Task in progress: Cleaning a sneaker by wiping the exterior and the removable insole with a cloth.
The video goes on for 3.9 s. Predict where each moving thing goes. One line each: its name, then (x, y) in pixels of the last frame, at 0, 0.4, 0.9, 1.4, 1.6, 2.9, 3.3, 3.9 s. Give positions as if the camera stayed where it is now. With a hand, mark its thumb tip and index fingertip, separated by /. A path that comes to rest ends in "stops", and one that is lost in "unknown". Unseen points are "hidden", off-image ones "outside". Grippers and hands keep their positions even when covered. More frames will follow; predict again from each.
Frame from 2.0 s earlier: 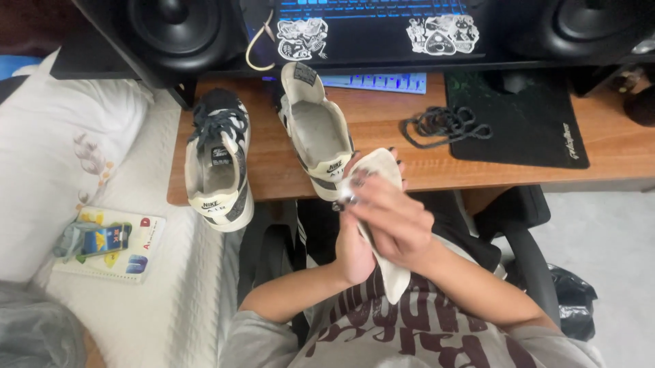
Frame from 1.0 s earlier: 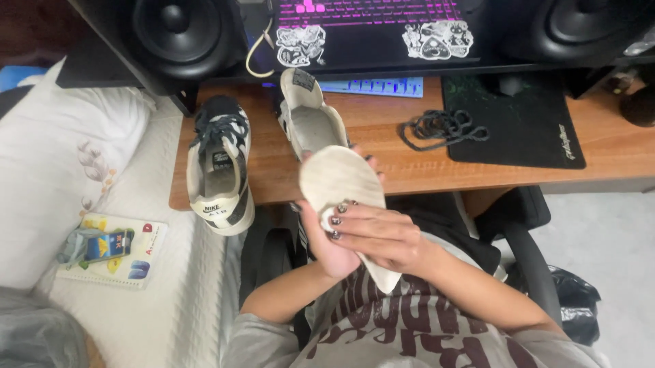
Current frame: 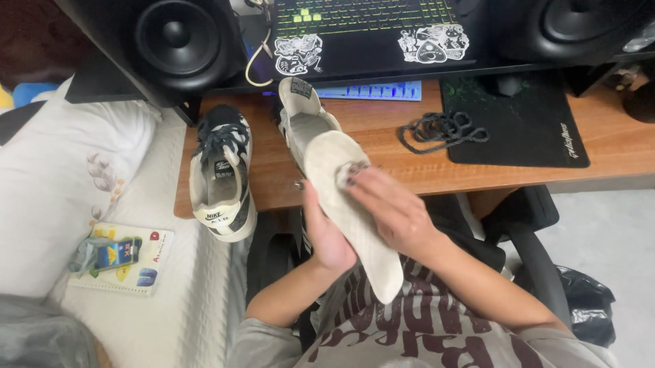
off-white shoe insole: (354, 213) (368, 226) (361, 214) (329, 211) (334, 210) (365, 223) (326, 210) (338, 219)
white cleaning cloth: (349, 175) (332, 184) (356, 159) (310, 208) (335, 182) (326, 184) (342, 182) (317, 220)
left hand: (306, 178)/(339, 148) (339, 193)/(359, 176) (317, 173)/(349, 144) (271, 169)/(307, 136) (282, 171)/(323, 140) (321, 179)/(352, 155) (265, 170)/(326, 139) (279, 192)/(338, 156)
right hand: (365, 202)/(346, 189) (349, 214)/(330, 208) (372, 181)/(355, 171) (341, 236)/(316, 231) (361, 220)/(337, 206) (371, 190)/(380, 184) (364, 211)/(347, 202) (344, 253)/(323, 250)

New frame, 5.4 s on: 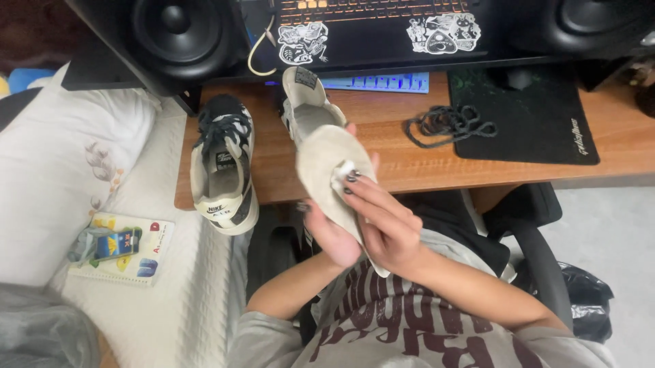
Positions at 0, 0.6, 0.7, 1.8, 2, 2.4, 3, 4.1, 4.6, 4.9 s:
off-white shoe insole: (342, 196) (347, 177) (317, 166) (399, 157) (348, 135) (271, 132) (305, 98) (276, 123) (400, 154) (324, 127)
white cleaning cloth: (343, 174) (335, 167) (324, 185) (415, 117) (365, 142) (316, 215) (329, 183) (338, 214) (397, 164) (345, 176)
left hand: (310, 195)/(333, 153) (331, 175)/(351, 159) (300, 163)/(312, 132) (393, 187)/(397, 141) (357, 172)/(354, 137) (259, 175)/(277, 129) (333, 183)/(367, 157) (275, 171)/(302, 119) (372, 185)/(401, 168) (321, 161)/(352, 132)
right hand: (359, 205)/(347, 197) (356, 220)/(337, 193) (348, 240)/(325, 214) (426, 142)/(423, 102) (385, 166)/(365, 136) (343, 246)/(315, 230) (356, 224)/(329, 203) (354, 232)/(337, 230) (408, 160)/(390, 164) (361, 205)/(344, 199)

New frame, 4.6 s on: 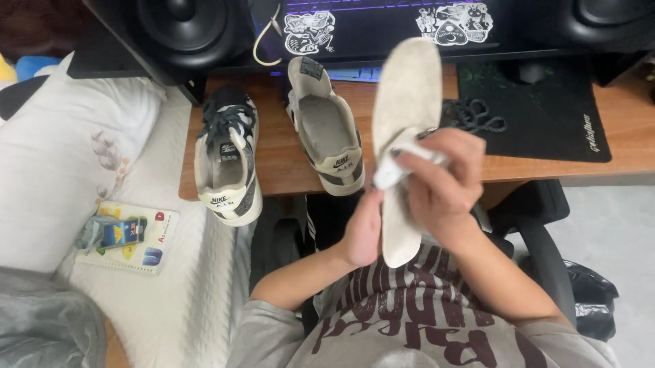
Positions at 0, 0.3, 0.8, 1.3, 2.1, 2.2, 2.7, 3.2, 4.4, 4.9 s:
off-white shoe insole: (405, 148) (329, 119) (401, 142) (384, 136) (269, 118) (258, 121) (254, 112) (388, 119) (426, 150) (329, 128)
white cleaning cloth: (402, 158) (350, 170) (407, 147) (387, 156) (333, 199) (333, 199) (337, 182) (389, 147) (455, 145) (359, 172)
left hand: (376, 179)/(406, 162) (325, 154)/(357, 124) (376, 173)/(402, 154) (357, 162)/(397, 154) (268, 152)/(300, 110) (252, 154)/(283, 108) (260, 160)/(282, 108) (374, 195)/(374, 134) (420, 210)/(405, 141) (374, 198)/(396, 143)
right hand: (414, 154)/(395, 158) (365, 199)/(348, 193) (410, 146)/(417, 130) (397, 174)/(396, 180) (360, 235)/(325, 230) (354, 243)/(322, 236) (333, 251)/(329, 192) (390, 247)/(370, 138) (454, 187)/(447, 153) (368, 220)/(347, 192)

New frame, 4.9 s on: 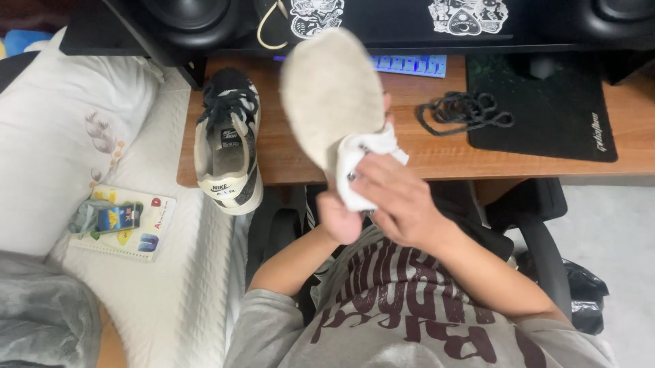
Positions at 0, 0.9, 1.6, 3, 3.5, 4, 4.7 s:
off-white shoe insole: (336, 118) (314, 116) (353, 152) (314, 173) (300, 155) (377, 170) (360, 165)
white cleaning cloth: (365, 164) (437, 152) (377, 179) (326, 223) (332, 214) (359, 207) (371, 144)
left hand: (380, 191)/(404, 135) (363, 171)/(285, 89) (392, 193)/(397, 139) (309, 175)/(325, 101) (264, 155)/(296, 86) (337, 188)/(377, 147) (383, 202)/(372, 147)
right hand: (373, 213)/(352, 184) (465, 167)/(456, 146) (373, 231)/(358, 198) (349, 267)/(317, 247) (348, 248)/(319, 238) (373, 204)/(366, 197) (384, 118)/(372, 111)

